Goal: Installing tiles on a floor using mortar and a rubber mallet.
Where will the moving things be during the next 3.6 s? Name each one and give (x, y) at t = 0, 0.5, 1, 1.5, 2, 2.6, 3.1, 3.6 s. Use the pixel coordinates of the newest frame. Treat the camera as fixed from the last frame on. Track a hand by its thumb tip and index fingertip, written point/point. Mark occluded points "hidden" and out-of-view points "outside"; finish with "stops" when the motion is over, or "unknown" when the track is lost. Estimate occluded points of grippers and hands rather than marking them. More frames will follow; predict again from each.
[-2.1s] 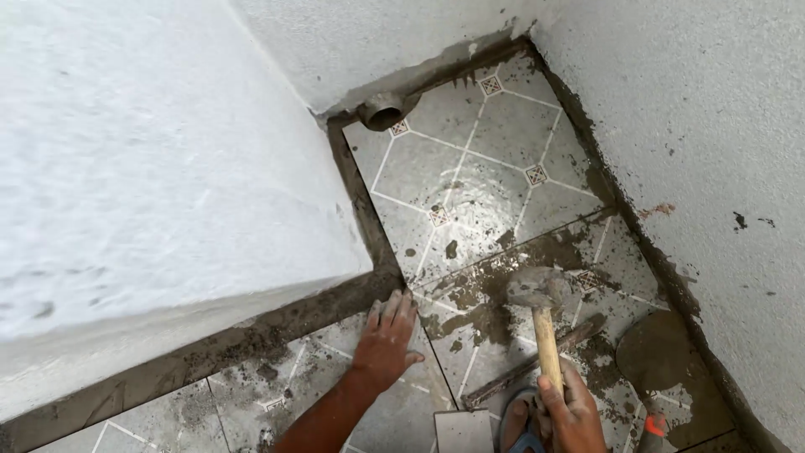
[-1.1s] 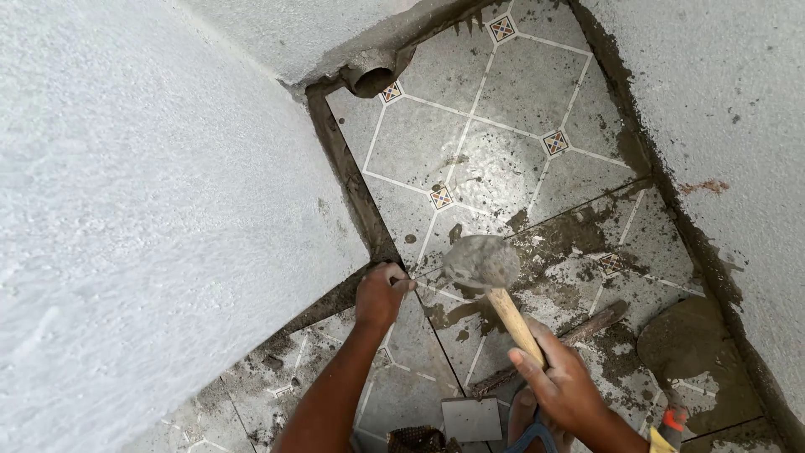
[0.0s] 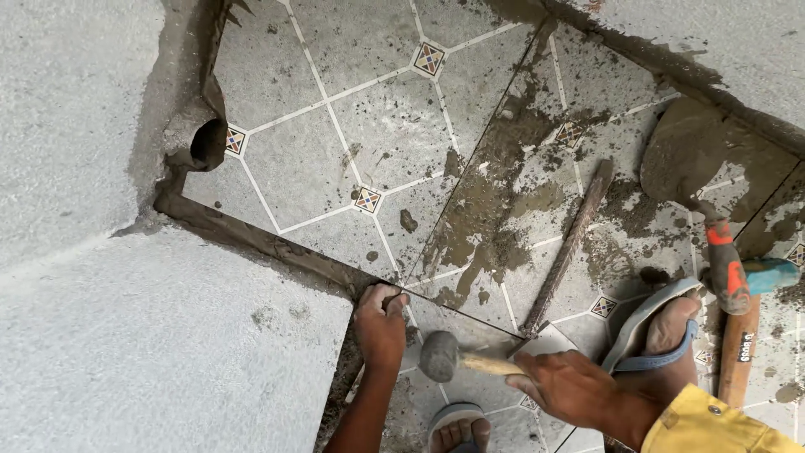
rubber mallet with wooden handle: (472, 361) (458, 366) (455, 363) (493, 393) (526, 394) (580, 388) (655, 429) (598, 421)
left hand: (402, 299)/(401, 298) (398, 296)/(401, 296) (404, 296)/(402, 297) (397, 284)/(396, 290) (392, 293)/(392, 298) (387, 309)/(382, 309) (430, 340)/(414, 310) (459, 373)/(431, 328)
right hand: (517, 389)/(523, 365) (503, 388)/(507, 358) (496, 386)/(503, 359) (539, 425)/(549, 399) (577, 432)/(583, 400) (615, 426)/(614, 392) outside/(632, 430) (591, 446)/(589, 419)

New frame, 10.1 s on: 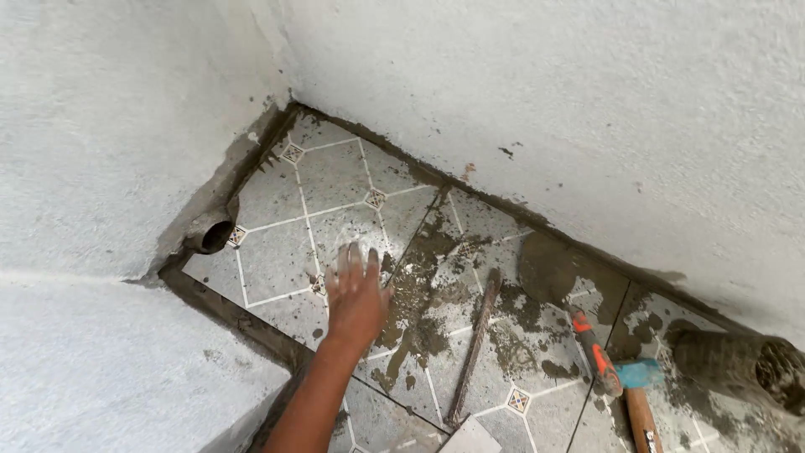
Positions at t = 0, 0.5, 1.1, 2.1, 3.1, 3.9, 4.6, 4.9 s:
rubber mallet with wooden handle: hidden hidden (369, 216) (284, 189) (274, 183) (312, 145) (375, 194) (387, 198)
left hand: (393, 290)/(371, 249) (415, 260)/(368, 207) (391, 284)/(337, 236) (381, 286)/(348, 237) (380, 266)/(350, 241) (389, 285)/(342, 238) (379, 301)/(346, 235) (395, 278)/(347, 223)

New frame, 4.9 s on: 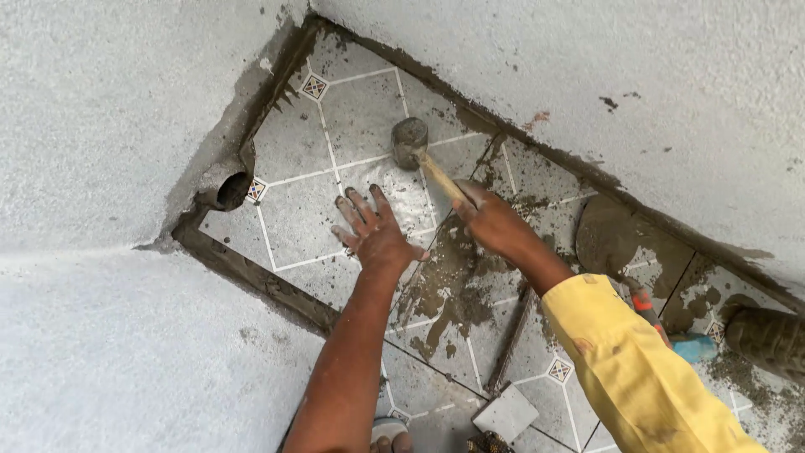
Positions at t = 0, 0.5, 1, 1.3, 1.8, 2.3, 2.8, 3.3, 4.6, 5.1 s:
rubber mallet with wooden handle: (425, 162) (409, 81) (387, 92) (343, 68) (284, 59) (247, 98) (243, 147) (225, 147) hidden hidden
left hand: (427, 256)/(369, 187) (461, 177)/(407, 112) (448, 175)/(380, 128) (437, 160)/(386, 134) (443, 171)/(398, 136) (423, 189)/(403, 152) (456, 176)/(392, 129) (454, 173)/(408, 136) (418, 211)/(401, 183) (423, 273)/(410, 237)
right hand: (453, 199)/(459, 180) (459, 135)/(465, 116) (438, 136)/(442, 119) (397, 111)/(398, 91) (351, 112)/(352, 89) (325, 140)/(321, 118) (326, 182)/(318, 158) (310, 183)/(310, 164) unknown

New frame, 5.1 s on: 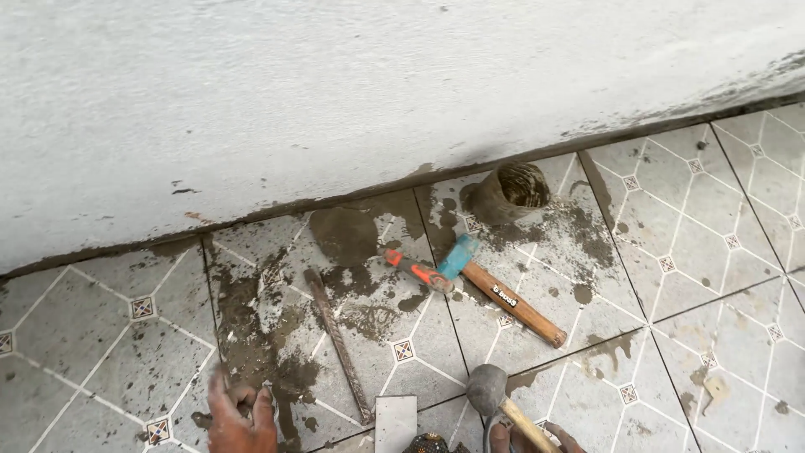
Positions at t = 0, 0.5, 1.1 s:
rubber mallet with wooden handle: hidden (604, 404) (620, 429)
left hand: (261, 393)/(223, 375) outside/(321, 447) outside

